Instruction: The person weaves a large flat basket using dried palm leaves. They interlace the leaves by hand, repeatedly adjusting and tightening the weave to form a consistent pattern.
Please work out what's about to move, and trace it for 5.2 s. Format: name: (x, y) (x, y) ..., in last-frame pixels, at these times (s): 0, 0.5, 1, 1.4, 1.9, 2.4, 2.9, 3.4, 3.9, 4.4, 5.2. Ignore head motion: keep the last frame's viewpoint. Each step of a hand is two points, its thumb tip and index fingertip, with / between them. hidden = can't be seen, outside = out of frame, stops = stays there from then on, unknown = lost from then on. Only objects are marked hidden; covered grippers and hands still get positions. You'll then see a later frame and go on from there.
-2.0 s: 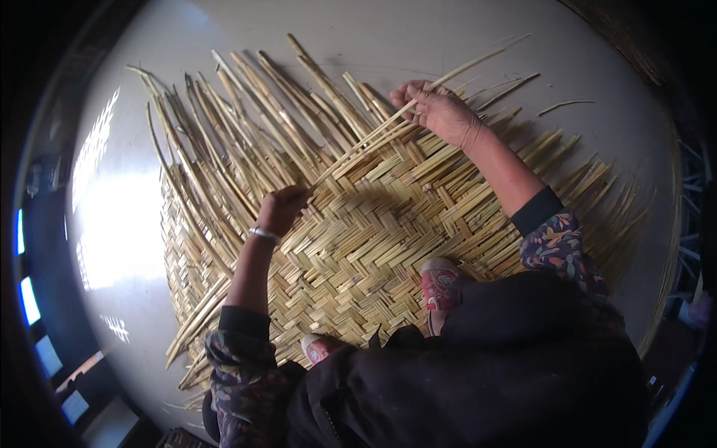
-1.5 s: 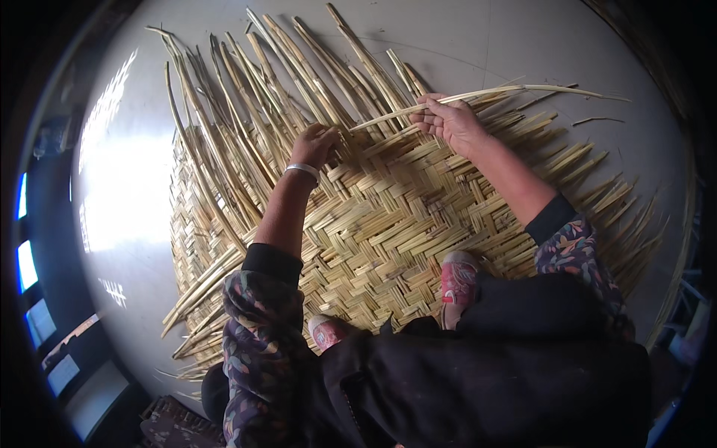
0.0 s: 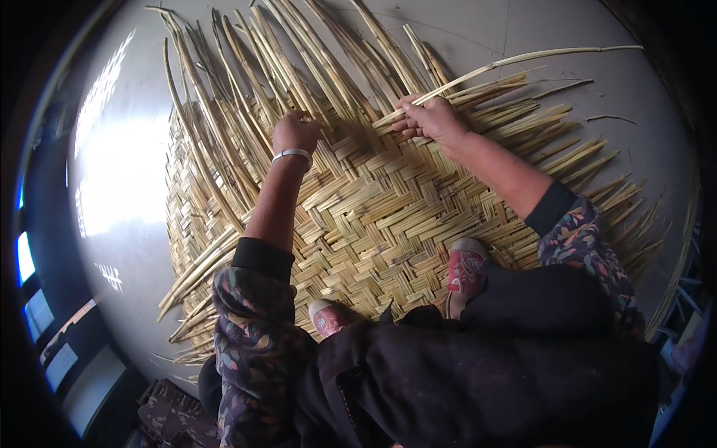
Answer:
long pale split palm strip: (459, 81) (472, 78) (462, 95) (462, 92) (401, 42) (375, 46) (380, 47) (364, 41) (368, 25) (335, 27) (326, 55)
left hand: (314, 123)/(301, 118) (373, 121)/(376, 109) (402, 122)/(389, 120) (399, 121)/(386, 121) (388, 109)/(379, 117) (383, 110)/(373, 119) (384, 110)/(373, 120) (378, 111)/(371, 118) (383, 111)/(373, 119) (367, 115)/(360, 125) (374, 99)/(369, 115)
right hand: (401, 103)/(395, 108) (394, 107)/(388, 107) (450, 100)/(443, 107) (454, 87)/(441, 95) (390, 72)/(398, 71) (395, 94)/(399, 91) (403, 99)/(403, 90) (392, 96)/(391, 89) (380, 79)/(376, 72) (381, 80)/(374, 77) (374, 82)/(364, 84)

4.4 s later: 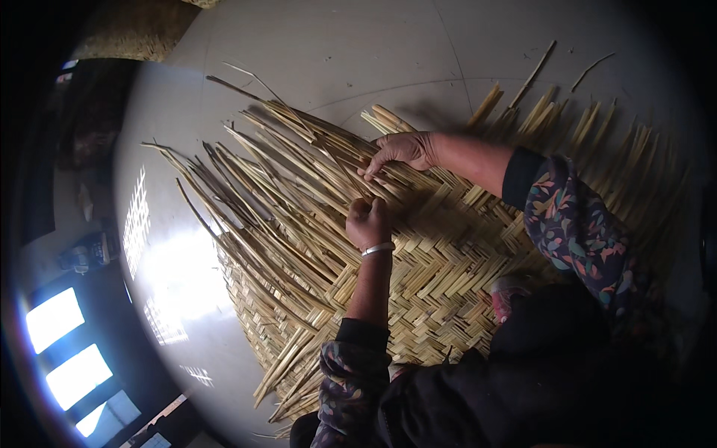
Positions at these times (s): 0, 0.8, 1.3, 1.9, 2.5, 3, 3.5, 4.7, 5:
long pale split palm strip: (308, 134) (315, 161) (359, 115) (341, 115) (433, 124) (434, 130) (433, 132) (446, 137) (442, 140)
left hand: (374, 201)/(371, 212) (374, 183)/(376, 196) (401, 189)/(391, 199) (391, 196)/(390, 196) (398, 193)/(396, 192) (394, 191)/(395, 188) (390, 186)/(388, 183) (403, 207)/(386, 189) (413, 221)/(396, 198)
right hand: (367, 172)/(362, 169) (363, 176)/(356, 178) (360, 174)/(354, 173) (339, 156)/(339, 147) (422, 129)/(416, 127) (434, 137)/(428, 135) (428, 136)/(435, 138) (436, 141)/(440, 140) (438, 154)/(439, 157)

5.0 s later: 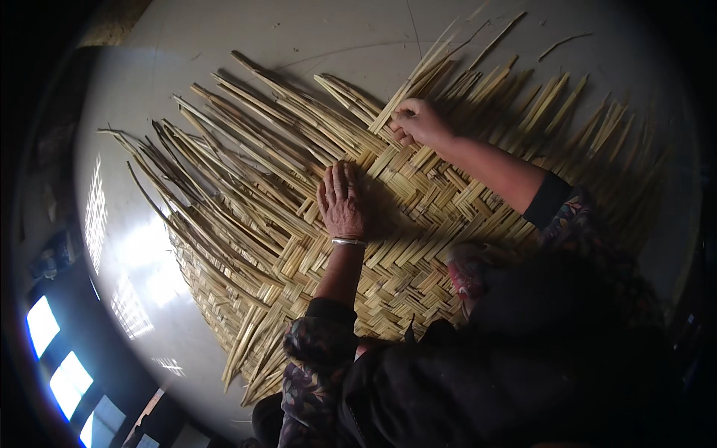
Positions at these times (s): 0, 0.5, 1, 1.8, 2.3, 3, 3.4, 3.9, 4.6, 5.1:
long thin dried palm strip: hidden hidden hidden hidden hidden hidden hidden (463, 414) (482, 440) (306, 403)
left hand: (364, 186)/(345, 163) (370, 182)/(347, 160) (350, 199)/(313, 187) (341, 244)/(320, 212) (297, 364)/(283, 357) (472, 390)/(456, 399) (456, 411)/(456, 422) (457, 407)/(458, 412) (475, 440)/(478, 435) (258, 394)/(252, 394)
right hand: (391, 116)/(393, 119) (398, 137)/(389, 133) (415, 143)/(406, 132) (413, 176)/(406, 140) (434, 163)/(411, 141) (285, 303)/(279, 298) (295, 321)/(290, 314) (290, 295)/(284, 288) (285, 285)/(285, 278) (232, 386)/(240, 377)

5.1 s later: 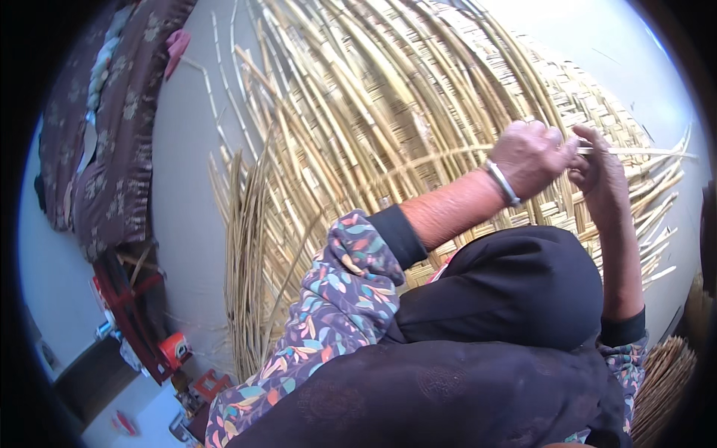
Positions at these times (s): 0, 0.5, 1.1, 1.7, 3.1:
long thin dried palm strip: (454, 152) (544, 166) (630, 176) (581, 215) (608, 281)
left hand: (561, 150)/(566, 142) (463, 145)/(459, 140) unknown
right hand: (597, 135)/(576, 129) (661, 284)/(658, 279) (593, 363)/(592, 357) (573, 378)/(570, 373) (613, 289)/(615, 284)

